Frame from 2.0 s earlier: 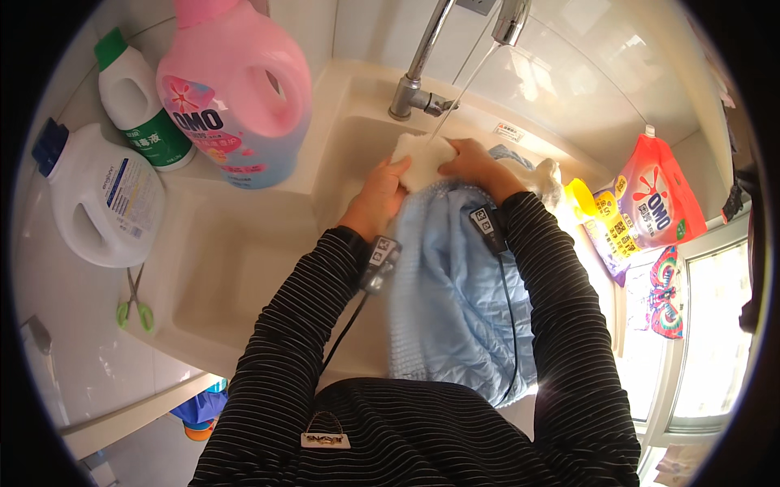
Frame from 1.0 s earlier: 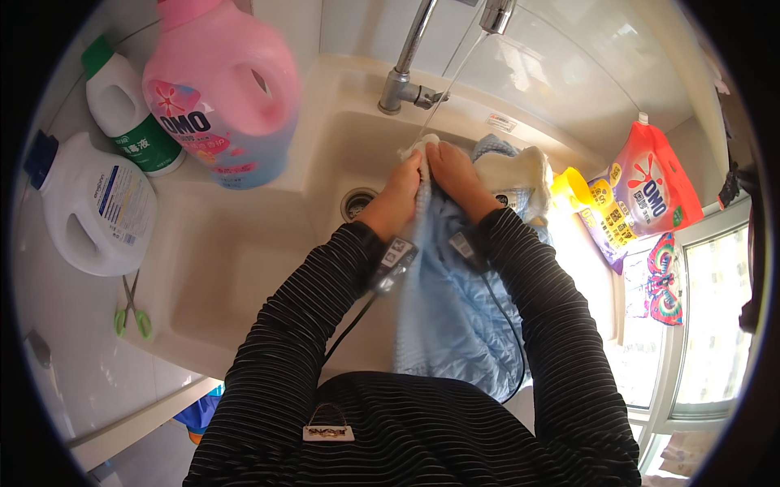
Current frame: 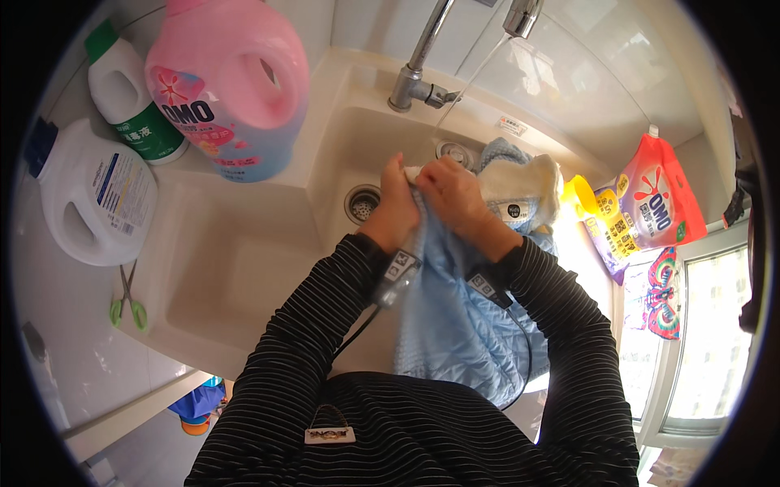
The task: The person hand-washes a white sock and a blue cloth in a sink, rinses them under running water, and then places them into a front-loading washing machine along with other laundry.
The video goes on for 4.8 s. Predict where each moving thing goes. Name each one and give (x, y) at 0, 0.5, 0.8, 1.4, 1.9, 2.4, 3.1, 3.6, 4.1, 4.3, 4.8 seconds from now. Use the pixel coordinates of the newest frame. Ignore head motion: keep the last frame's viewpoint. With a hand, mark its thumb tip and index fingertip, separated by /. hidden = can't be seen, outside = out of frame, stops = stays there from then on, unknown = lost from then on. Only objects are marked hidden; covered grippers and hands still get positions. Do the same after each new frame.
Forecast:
light blue quilted garment with white collar: (458, 290) (457, 294) (456, 277) (460, 282) (462, 276) (457, 280) (457, 263) (452, 271) (448, 280) (450, 274) (459, 268)
left hand: (409, 157)/(427, 159) (421, 155)/(438, 162) (408, 144)/(434, 151) (424, 149)/(434, 152) (416, 143)/(430, 144) (418, 137)/(435, 143) (408, 137)/(431, 143) (410, 149)/(421, 145) (399, 143)/(428, 146) (419, 143)/(436, 147) (412, 150)/(429, 152)
right hand: (421, 182)/(427, 179) (409, 166)/(413, 158) (416, 163)/(421, 151) (414, 151)/(419, 150) (425, 141)/(424, 147) (411, 144)/(416, 146) (449, 178)/(448, 152) (424, 143)/(434, 138) (418, 138)/(427, 143) (416, 123)/(415, 129) (455, 154)/(456, 140)

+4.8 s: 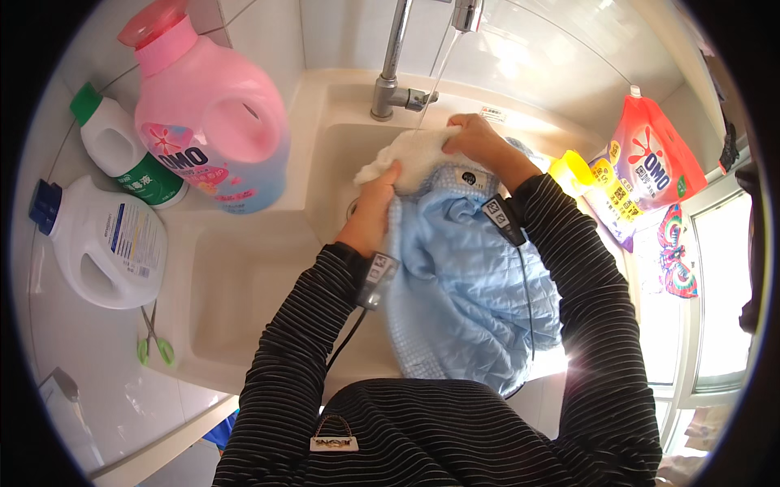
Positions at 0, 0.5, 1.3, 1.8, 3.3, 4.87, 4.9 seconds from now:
light blue quilted garment with white collar: (463, 262) (461, 277) (452, 279) (448, 268) (457, 274) (443, 249) (443, 251)
left hand: (398, 157)/(415, 155) (390, 138)/(406, 157) (391, 134)/(408, 151) (401, 138)/(411, 149) (391, 121)/(402, 147) (339, 140)/(366, 135) (338, 140)/(365, 134)
right hand: (441, 153)/(440, 139) (400, 139)/(424, 138) (396, 148)/(412, 149) (425, 116)/(413, 131) (409, 139)/(416, 144) (482, 102)/(469, 111) (482, 106)/(469, 114)

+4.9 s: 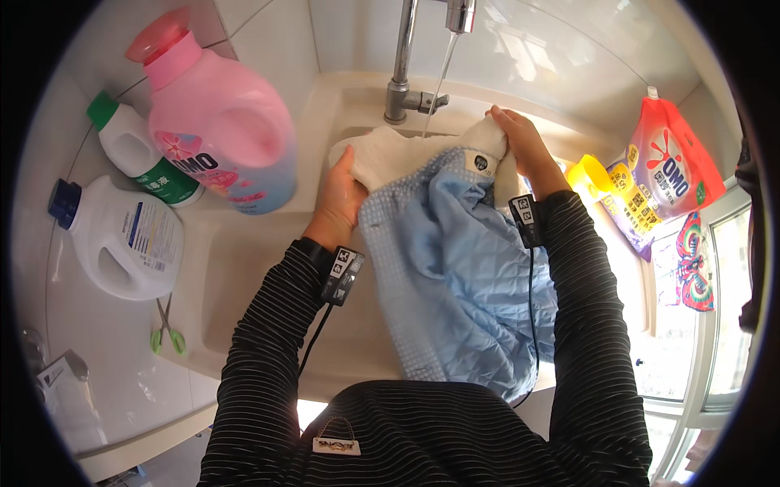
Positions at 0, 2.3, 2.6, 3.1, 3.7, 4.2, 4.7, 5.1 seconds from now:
light blue quilted garment with white collar: (453, 256) (462, 273) (462, 279) (461, 273) (464, 261) (457, 272) (460, 267) (458, 249)
left hand: (351, 144)/(378, 137) (407, 136)/(416, 145) (393, 125)/(426, 133) (408, 135)/(422, 139) (384, 155)/(394, 153) (395, 140)/(414, 141) (395, 138)/(410, 141) (381, 135)/(397, 132)
right hand: (495, 109)/(483, 117) (419, 138)/(423, 143) (408, 150)/(410, 141) (411, 135)/(404, 146) (470, 149)/(467, 147) (401, 129)/(402, 136) (422, 121)/(424, 133) (465, 142)/(456, 122)

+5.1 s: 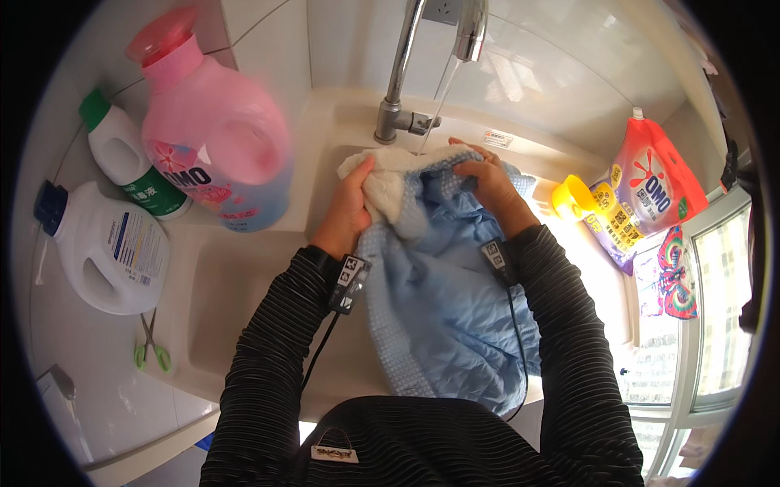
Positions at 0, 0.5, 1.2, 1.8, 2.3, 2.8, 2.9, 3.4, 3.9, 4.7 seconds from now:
light blue quilted garment with white collar: (446, 270) (444, 281) (449, 284) (479, 298) (458, 298) (452, 283) (452, 284) (457, 305) stops
left hand: (372, 155)/(387, 153) (389, 161)/(401, 157) (388, 157)/(401, 163) (375, 174)/(388, 162) (359, 169)/(379, 152) (348, 156)/(371, 141) (352, 155)/(375, 141) (403, 159)/(424, 171) (406, 167)/(419, 172) (385, 152)/(402, 160)
right hand: (455, 165)/(446, 144) (413, 155)/(400, 155) (445, 150)/(445, 152) (579, 199)/(576, 188) (477, 217)/(490, 176) (481, 210)/(479, 201) (476, 205)/(464, 192) (411, 179)/(430, 170) (415, 175)/(420, 174) (397, 149)/(402, 165)

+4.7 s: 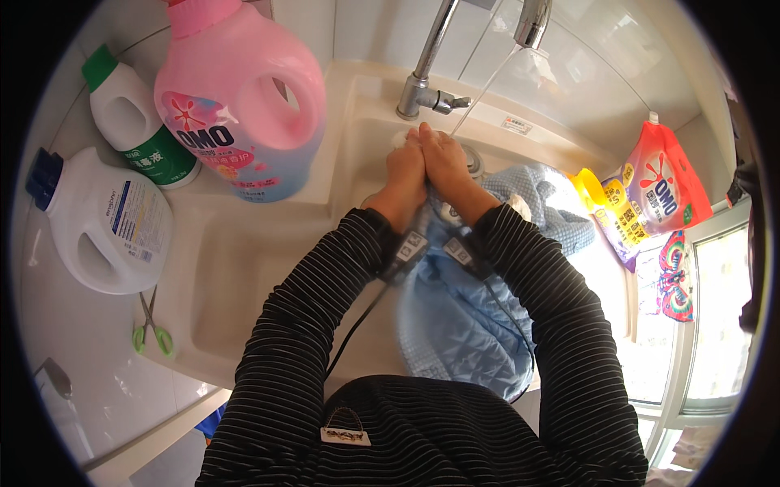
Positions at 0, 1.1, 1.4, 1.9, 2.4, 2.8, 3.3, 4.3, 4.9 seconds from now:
light blue quilted garment with white collar: (469, 282) (469, 270) (469, 253) (460, 269) (463, 280) (464, 275) (467, 270) (468, 274) (470, 260)
left hand: (409, 127)/(423, 137) (405, 151)/(411, 146) (392, 155)/(402, 150) (405, 141)/(416, 137) (432, 115)/(436, 142) (433, 125)/(439, 137) (451, 153)/(449, 142) (443, 129)/(442, 132) (419, 165)/(425, 155)
right hand: (424, 126)/(424, 142) (474, 201)/(474, 184) (517, 145)/(506, 117) (455, 157)/(446, 132) (438, 132)/(449, 125) (444, 133)/(444, 137) (470, 128)/(454, 121) (454, 124)/(446, 132) (488, 91)/(481, 101)

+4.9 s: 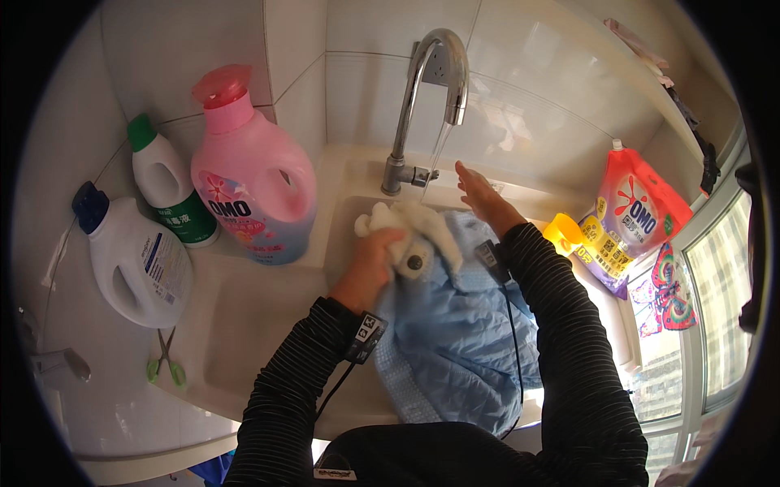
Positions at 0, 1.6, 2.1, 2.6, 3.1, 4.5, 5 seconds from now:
light blue quilted garment with white collar: (451, 310) (637, 425) outside outside outside outside outside
round black washing machine door: hidden hidden (481, 413) (481, 413) (481, 413) (502, 389) (497, 396)
left hand: (399, 233)/(405, 224) (540, 448)/(566, 382) outside outside outside (533, 414)/(525, 402) (540, 412)/(523, 412)

